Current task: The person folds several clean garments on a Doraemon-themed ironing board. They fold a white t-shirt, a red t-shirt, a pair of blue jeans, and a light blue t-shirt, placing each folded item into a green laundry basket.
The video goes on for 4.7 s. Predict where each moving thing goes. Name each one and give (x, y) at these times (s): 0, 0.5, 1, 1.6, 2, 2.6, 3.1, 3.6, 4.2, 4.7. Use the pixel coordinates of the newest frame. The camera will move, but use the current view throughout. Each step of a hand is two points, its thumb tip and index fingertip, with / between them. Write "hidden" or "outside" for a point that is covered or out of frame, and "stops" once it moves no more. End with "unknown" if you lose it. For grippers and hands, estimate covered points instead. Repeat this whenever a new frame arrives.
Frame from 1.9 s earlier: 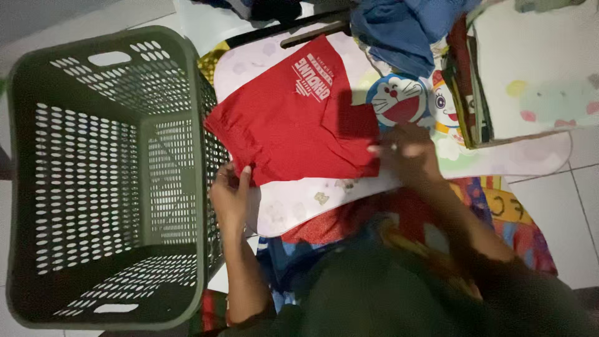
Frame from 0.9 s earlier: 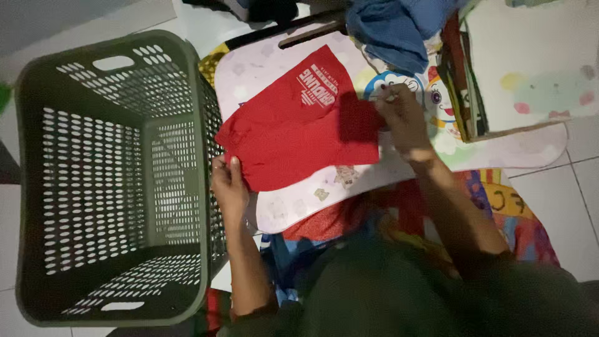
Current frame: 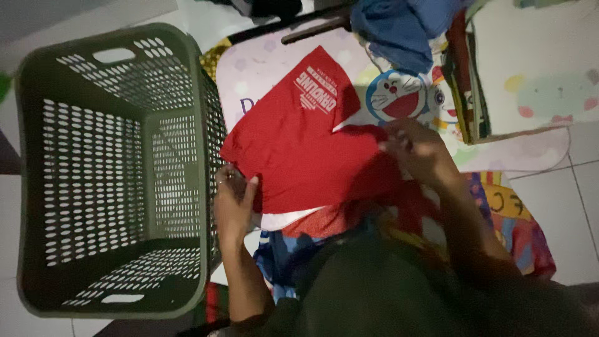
red shorts with white print: (304, 150) (305, 146) (293, 134) (300, 133) stops
left hand: (255, 180)/(233, 168) (240, 142)/(220, 134) (222, 128)/(201, 117) (275, 133)/(237, 111) (270, 129)/(231, 110) (276, 148)/(235, 124) (275, 124)/(249, 100) (231, 104)/(229, 106) (222, 87)/(217, 86) (264, 116)/(231, 90)
right hand: (386, 147)/(392, 130) (322, 67)/(319, 41) (326, 53)/(320, 31) (324, 102)/(333, 60) (320, 103)/(330, 58) (371, 108)/(366, 98) (315, 117)/(311, 79) (309, 112)/(308, 67) (314, 107)/(320, 58) (317, 102)/(324, 57)

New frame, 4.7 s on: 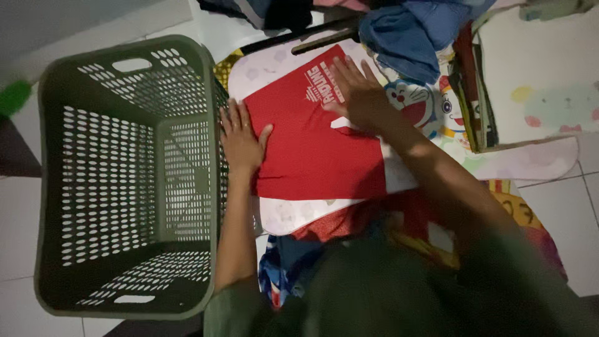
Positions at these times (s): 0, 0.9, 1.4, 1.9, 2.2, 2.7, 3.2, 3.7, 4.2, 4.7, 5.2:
left hand: (273, 124)/(242, 98) (250, 197)/(255, 176) (256, 197)/(252, 189) (230, 171)/(222, 170) (232, 165)/(218, 161) (283, 159)/(260, 137) (302, 169)/(246, 141) (298, 156)/(276, 128) (306, 149)/(275, 121) (289, 124)/(266, 106) (301, 122)/(288, 115)
right hand: (325, 110)/(333, 67) (378, 205)/(367, 180) (413, 175)/(407, 170) (336, 75)/(340, 74) (320, 80)/(327, 75) (318, 77)/(322, 68) (302, 140)/(296, 99) (318, 176)/(307, 134) (329, 139)/(335, 96) (335, 126)/(356, 86) (340, 121)/(351, 113)

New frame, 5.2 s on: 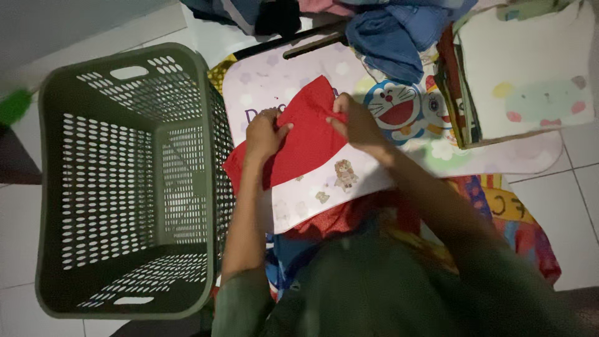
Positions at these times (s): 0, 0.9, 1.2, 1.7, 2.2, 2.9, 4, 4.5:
red shorts with white print: (295, 139) (322, 139) (320, 136) (310, 126) (310, 114) stops
left hand: (292, 123)/(279, 116) (297, 178)/(303, 170) (306, 190)/(301, 183) (293, 152)/(276, 129) (289, 134)/(280, 113) (289, 137)/(267, 113) (319, 135)/(283, 109) (327, 129)/(297, 98)
right hand: (329, 120)/(340, 112) (367, 199)/(333, 190) (347, 197)/(323, 185) (327, 125)/(328, 83) (330, 101)/(332, 66) (309, 133)/(314, 89) (316, 131)/(322, 91) (319, 123)/(324, 83)

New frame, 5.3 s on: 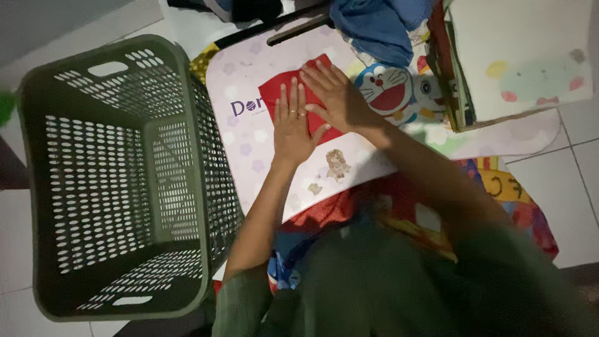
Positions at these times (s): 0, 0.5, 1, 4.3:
red shorts with white print: (304, 101) (381, 110) (409, 100) (381, 116)
left hand: (331, 125)/(299, 85) (399, 139)/(377, 91) (413, 133)/(401, 87) (315, 67)/(321, 47)
right hand: (308, 109)/(304, 74) (387, 114)/(386, 78) (408, 128)/(422, 84) outside

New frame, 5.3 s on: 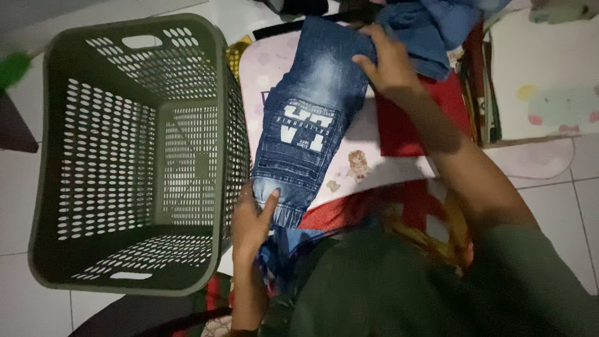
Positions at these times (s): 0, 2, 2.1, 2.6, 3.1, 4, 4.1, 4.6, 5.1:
blue printed jeans: (312, 117) (280, 126) (279, 128) (279, 133) (278, 144) (309, 154) stops
left hand: (276, 192)/(251, 175) (208, 200)/(209, 170) (206, 197)/(206, 170) (239, 198)/(209, 189) (280, 242)/(283, 229) (316, 186)/(289, 152) (313, 167)/(277, 134) (315, 162)/(277, 132) (315, 162)/(279, 129)
right hand: (354, 57)/(362, 28) (315, 16)/(308, 10) (311, 35)/(300, 28) (317, 73)/(301, 45) (307, 71)/(291, 74) (340, 118)/(336, 102) (307, 132)/(294, 100) (300, 99)/(295, 58) (293, 86)/(286, 47)

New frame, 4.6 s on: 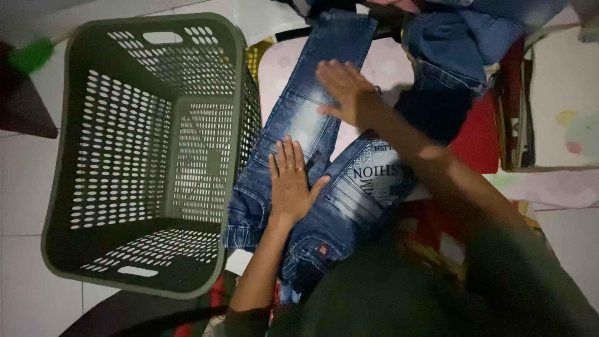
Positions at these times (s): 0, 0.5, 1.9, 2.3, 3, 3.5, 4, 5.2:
blue printed jeans: (323, 168) (323, 169) (329, 164) (332, 169) (321, 170) (303, 152) (302, 152) (305, 156)
left hand: (328, 177)/(292, 144) (328, 178)/(294, 141) (324, 175)/(304, 138) (311, 288)/(298, 227) (269, 273)/(263, 263) (246, 251)/(251, 247) (246, 250)/(255, 255) (242, 257)/(251, 254)
right hand: (317, 112)/(316, 70) (311, 98)/(307, 57) (349, 110)/(358, 68) (477, 104)/(499, 91) (459, 80)/(465, 69) (331, 39)/(339, 44) (309, 90)/(327, 48) (371, 45)/(377, 33)

